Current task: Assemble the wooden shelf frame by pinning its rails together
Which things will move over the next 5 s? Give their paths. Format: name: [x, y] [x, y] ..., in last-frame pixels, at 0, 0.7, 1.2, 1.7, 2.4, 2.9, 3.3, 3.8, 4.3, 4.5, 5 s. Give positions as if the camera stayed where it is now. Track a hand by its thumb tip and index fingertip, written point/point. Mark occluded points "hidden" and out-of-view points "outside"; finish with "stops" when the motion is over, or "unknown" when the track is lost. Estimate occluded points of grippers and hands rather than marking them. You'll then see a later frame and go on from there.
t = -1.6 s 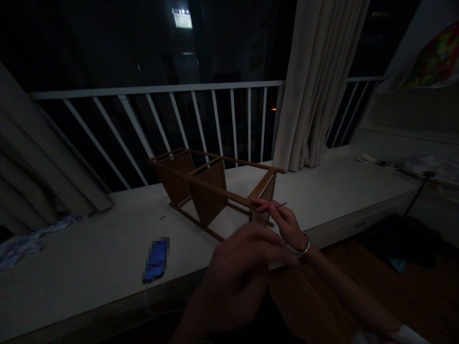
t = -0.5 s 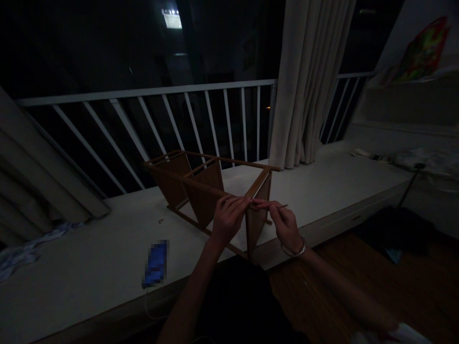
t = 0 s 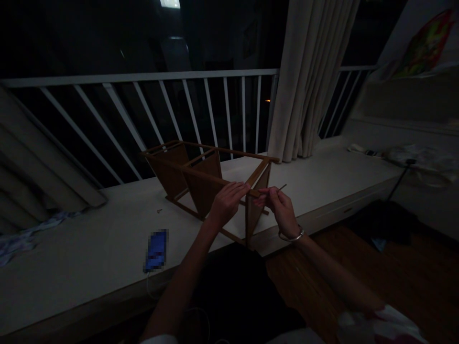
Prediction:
wooden shelf frame: [205, 184] [199, 189] [196, 190] [198, 190] [198, 192] [196, 194] [194, 195] stops
left hand: [237, 196]/[251, 189] [245, 194]/[249, 188] [245, 185]/[247, 185] [248, 185]/[249, 186] [247, 182]/[247, 183] [246, 190]/[247, 191] [245, 193]/[246, 194] [244, 207]/[247, 198] [248, 204]/[247, 194] stops

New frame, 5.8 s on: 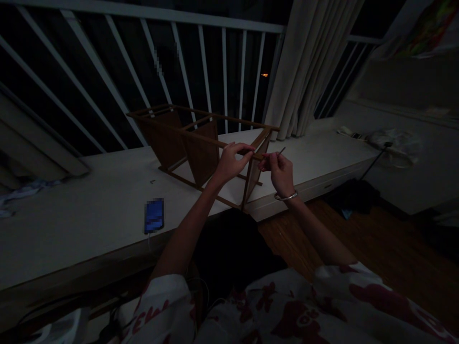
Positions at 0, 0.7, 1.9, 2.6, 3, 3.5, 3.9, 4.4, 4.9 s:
small metal screw: hidden hidden hidden [253, 143] [247, 134] [249, 176] [254, 180] [263, 186] [274, 181]
left hand: [252, 153]/[255, 152] [258, 146]/[258, 147] [257, 149]/[251, 140] [255, 147]/[251, 141] [246, 133]/[245, 133] [251, 169]/[247, 176] [257, 175]/[251, 182] [262, 180]/[258, 189] [272, 176]/[270, 186]
right hand: [273, 153]/[263, 156] [280, 148]/[266, 153] [258, 143]/[256, 141] [269, 144]/[260, 142] [275, 143]/[266, 145] [264, 167]/[261, 164] [267, 178]/[264, 169] [272, 176]/[262, 168] [281, 172]/[271, 167]

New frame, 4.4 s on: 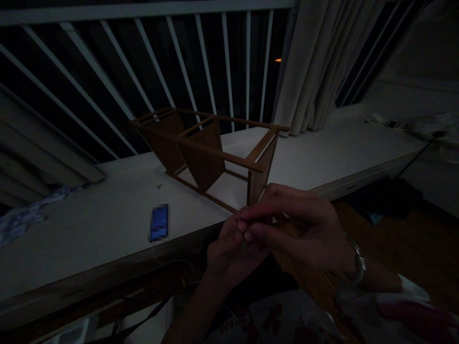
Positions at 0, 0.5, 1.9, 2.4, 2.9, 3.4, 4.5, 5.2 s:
small metal screw: [245, 243] [263, 231] hidden hidden hidden hidden hidden hidden
left hand: [244, 232]/[244, 234] [261, 223]/[261, 229] [262, 197]/[262, 202] [260, 173]/[262, 178] [260, 152]/[261, 149] [257, 158]/[258, 157] [248, 164]/[257, 157] [248, 165]/[256, 157]
right hand: [255, 232]/[241, 219] [272, 222]/[257, 212] [269, 202]/[259, 188] [278, 179]/[273, 171] [277, 166]/[274, 166] [269, 170]/[270, 160] [266, 170]/[264, 169] [264, 170]/[263, 168]

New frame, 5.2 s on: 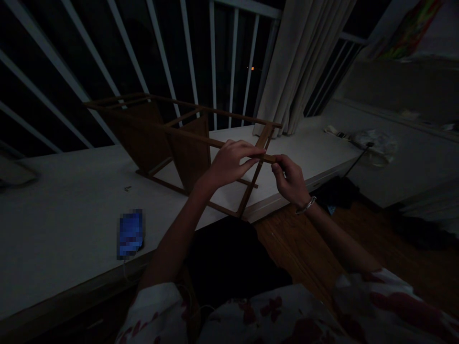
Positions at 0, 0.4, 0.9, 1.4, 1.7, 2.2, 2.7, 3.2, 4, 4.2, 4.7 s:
metal Allen key: hidden hidden hidden hidden hidden hidden hidden hidden [300, 164] [297, 161] [285, 156]
left hand: [258, 161]/[266, 153] [263, 152]/[265, 153] [264, 154]/[265, 153] [264, 155]/[265, 156] [264, 158]/[265, 158] [263, 158]/[265, 158] [263, 160]/[264, 160] [260, 160]/[262, 161] [264, 159]/[267, 158] [267, 157]/[268, 157] [269, 159]/[267, 148]
right hand: [274, 166]/[269, 165] [273, 166]/[269, 164] [274, 167]/[270, 166] [274, 170]/[270, 167] [271, 175]/[271, 170] [271, 163]/[269, 175] [270, 166]/[269, 179] [272, 164]/[268, 177] [292, 154]/[288, 144] [286, 150]/[285, 133] [281, 152]/[278, 131]

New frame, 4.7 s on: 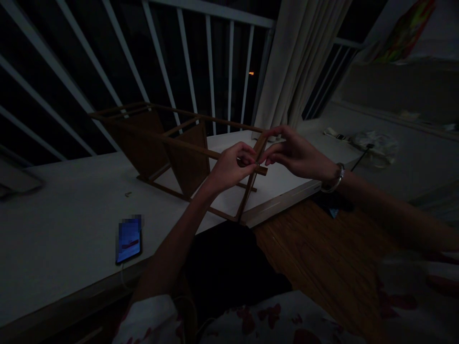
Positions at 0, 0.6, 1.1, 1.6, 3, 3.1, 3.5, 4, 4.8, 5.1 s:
metal Allen key: [272, 165] [258, 159] hidden hidden [258, 159] [258, 159] [258, 158] [256, 144] [243, 155] [245, 159]
left hand: [259, 167]/[256, 157] [257, 165]/[251, 155] [256, 166]/[249, 155] [255, 166]/[250, 156] [259, 162]/[256, 164] [260, 162]/[255, 165] [261, 161]/[257, 163] [261, 162]/[255, 165] [253, 164]/[251, 166] [246, 161]/[238, 166]
right hand: [268, 160]/[265, 140] [259, 159]/[258, 148] [259, 160]/[261, 160] [260, 161]/[261, 158] [264, 159]/[257, 158] [264, 158]/[257, 158] [264, 156]/[255, 158] [258, 150]/[260, 149] [255, 160]/[253, 159] [255, 160]/[253, 161]

